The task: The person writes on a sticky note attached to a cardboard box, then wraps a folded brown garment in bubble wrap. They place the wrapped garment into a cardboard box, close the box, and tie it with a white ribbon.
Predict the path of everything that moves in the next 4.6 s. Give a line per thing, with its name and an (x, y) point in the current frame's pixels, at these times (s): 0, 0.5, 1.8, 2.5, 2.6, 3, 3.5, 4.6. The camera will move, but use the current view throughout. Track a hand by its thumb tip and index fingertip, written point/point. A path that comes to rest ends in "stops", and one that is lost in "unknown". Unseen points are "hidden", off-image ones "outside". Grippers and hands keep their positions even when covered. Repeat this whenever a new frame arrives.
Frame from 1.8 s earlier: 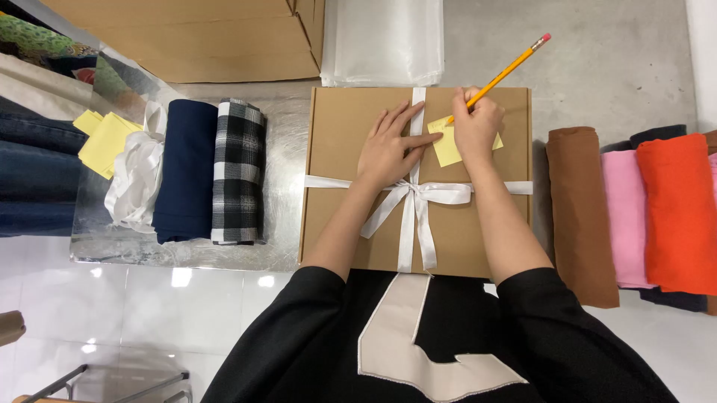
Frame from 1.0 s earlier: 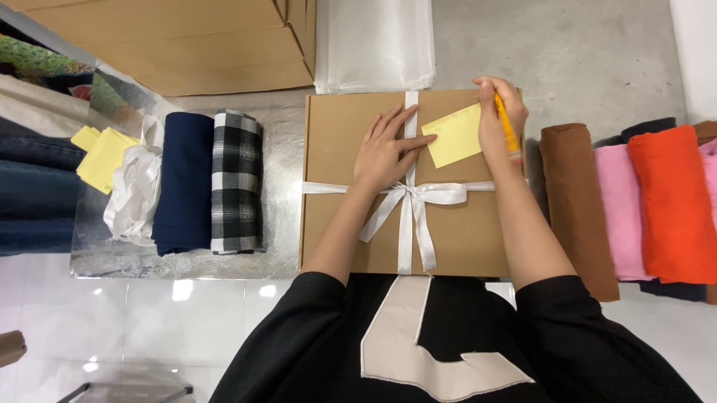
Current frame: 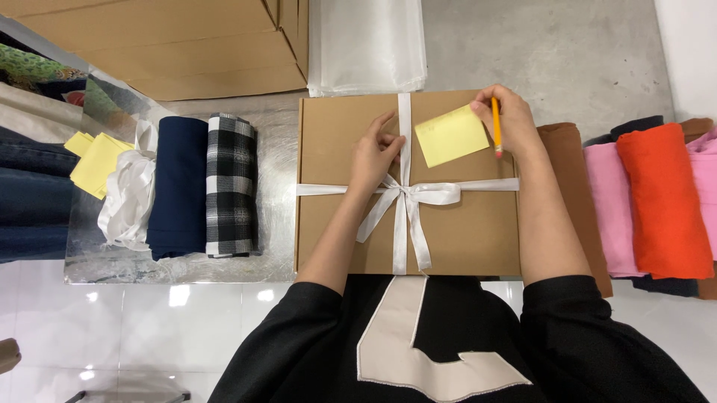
yellow pencil: (496, 123) (472, 132) (459, 126) (460, 122) (459, 122) (466, 129) (458, 123) (452, 115)
yellow sticky note with writing: (451, 135) (438, 137) (432, 139) stops
left hand: (400, 141)/(392, 111) (402, 143)/(395, 114) (406, 150)/(401, 122) (406, 150)/(400, 122) (406, 151)/(400, 123) (406, 151)/(400, 122) (406, 151)/(408, 123) (406, 151)/(400, 122)
right hand: (472, 110)/(474, 105) (456, 111)/(462, 109) (450, 106)/(463, 104) (454, 102)/(464, 99) (456, 101)/(465, 99) (453, 120)/(462, 104) (451, 109)/(465, 100) (440, 103)/(466, 98)

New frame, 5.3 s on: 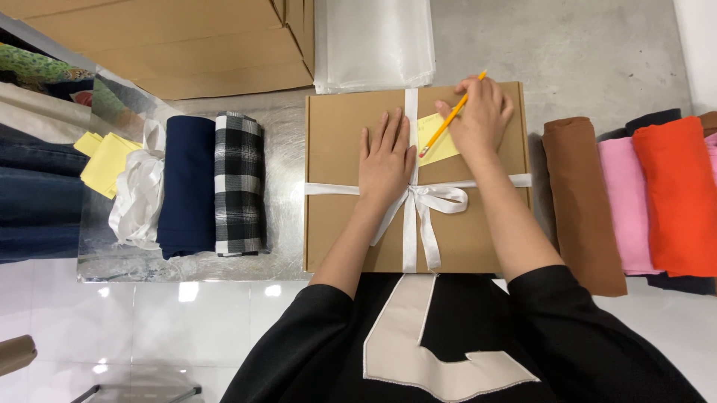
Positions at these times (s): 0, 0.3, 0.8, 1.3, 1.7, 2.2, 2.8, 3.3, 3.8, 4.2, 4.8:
yellow pencil: (451, 115) (466, 113) (473, 119) (465, 116) (474, 114) (472, 115) (478, 117) (475, 120) (492, 133) (462, 112) (242, 122)
left hand: (413, 149)/(407, 120) (412, 147)/(405, 118) (424, 152)/(409, 118) (424, 152)/(405, 118) (424, 152)/(406, 117) (424, 152)/(406, 117) (425, 154)/(408, 118) (421, 151)/(411, 123) (426, 154)/(409, 119) (417, 154)/(407, 128) (257, 121)/(266, 125)
right hand: (439, 105)/(460, 92) (460, 96)/(473, 89) (457, 118)/(470, 98) (436, 128)/(467, 94) (461, 106)/(474, 93) (449, 125)/(471, 96) (460, 122)/(473, 96) (464, 113)/(474, 96) (469, 139)/(493, 106) (490, 123)/(494, 103) (264, 145)/(262, 108)

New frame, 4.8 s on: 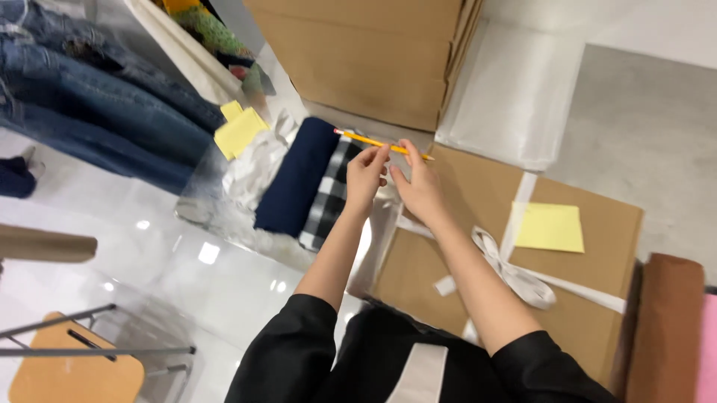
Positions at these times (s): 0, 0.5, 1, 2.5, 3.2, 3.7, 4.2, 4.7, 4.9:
yellow pencil: (381, 144) (341, 100) (324, 106) stops
cardboard box tied with white ribbon: (504, 263) (504, 263) (504, 263) (504, 263) (504, 263) (498, 253) (512, 254) (511, 253) (538, 243)
left hand: (388, 147)/(391, 152) (347, 95)/(350, 97) (338, 104)/(317, 108) (347, 81)/(332, 89) (423, 230)/(400, 196) (423, 233)/(402, 208) (415, 227)/(401, 215) (423, 228)/(414, 226) (441, 218)/(428, 213)
right hand: (389, 169)/(399, 139) (417, 150)/(431, 130) (421, 149)/(438, 127) (421, 152)/(436, 131) (493, 184)/(492, 174) (595, 349)/(596, 360) (621, 360)/(602, 360) (566, 345)/(547, 341) (605, 350)/(584, 343)

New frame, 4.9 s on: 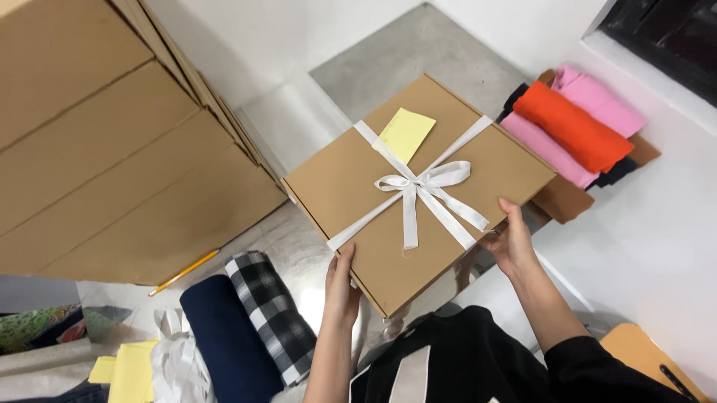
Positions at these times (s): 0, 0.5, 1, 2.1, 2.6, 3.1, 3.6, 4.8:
cardboard box tied with white ribbon: (416, 188) (446, 80) (436, 45) (429, 50) stops
clear plastic bag: (294, 123) (294, 123) (294, 123) (294, 123) (294, 123) (321, 134) (401, 214) (419, 287)
left hand: (355, 236)/(345, 245) (397, 147)/(372, 156) (447, 68)/(415, 83) (412, 112)/(391, 120) (370, 205)/(360, 205) (364, 239)/(357, 238) (391, 272)/(374, 258) (410, 349)/(399, 338)
right hand: (503, 198)/(494, 207) (538, 62)/(529, 94) (503, 14)/(500, 47) (455, 47)/(464, 27) (358, 145)/(359, 131) (378, 145)/(377, 141) (465, 224)/(462, 223) (413, 345)/(394, 314)

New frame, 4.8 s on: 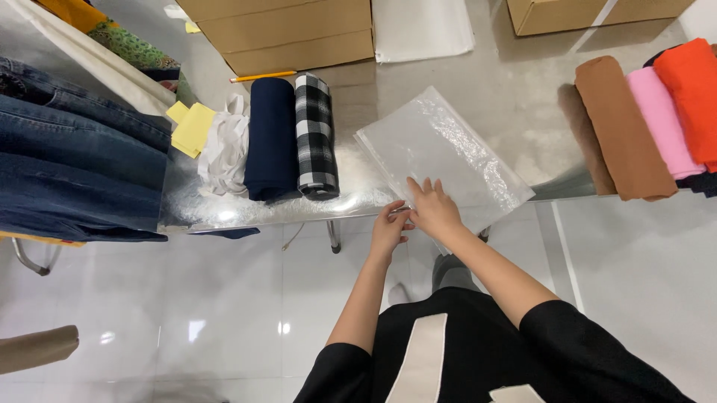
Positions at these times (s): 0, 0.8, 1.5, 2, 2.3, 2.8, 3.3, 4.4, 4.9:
clear plastic bag: (446, 168) (446, 167) (476, 124) (493, 78) (488, 68) (481, 72) (484, 83) (483, 138) (479, 134)
left hand: (408, 211)/(403, 203) (409, 200)/(405, 200) (383, 104)/(383, 103) outside outside (460, 36)/outside (460, 174)/(451, 159) (426, 218)/(427, 194) (423, 215)/(426, 194)
right hand: (412, 211)/(410, 181) (415, 208)/(410, 178) (553, 136)/(552, 121) (515, 171)/(514, 164) (499, 163)/(494, 169) (490, 160)/(485, 170) (489, 162)/(486, 168) (434, 214)/(433, 214) (494, 205)/(488, 205)

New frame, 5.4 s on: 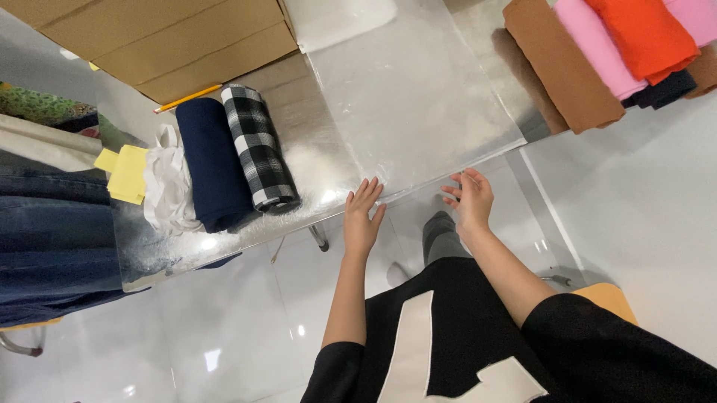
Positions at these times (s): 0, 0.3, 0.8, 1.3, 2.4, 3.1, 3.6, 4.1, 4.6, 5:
clear plastic bag: (409, 95) (411, 105) (411, 107) (410, 106) (411, 104) (404, 93) (403, 97) (406, 54) (432, 15) (414, 69)
left hand: (386, 208)/(383, 185) (386, 209)/(383, 185) (391, 209)/(383, 188) (394, 204)/(383, 186) (382, 204)/(378, 184) (385, 154)/(385, 130) (385, 138)/(383, 108) (389, 125)/(390, 92) (391, 102)/(392, 66) (412, 114)/(414, 77)
right hand: (463, 174)/(467, 171) (465, 177)/(471, 171) (407, 192)/(406, 184) (397, 204)/(401, 182) (424, 170)/(412, 167) (418, 161)/(423, 128) (373, 100)/(373, 57) (369, 75)/(366, 24) (373, 62)/(367, 14) (368, 50)/(365, 26)

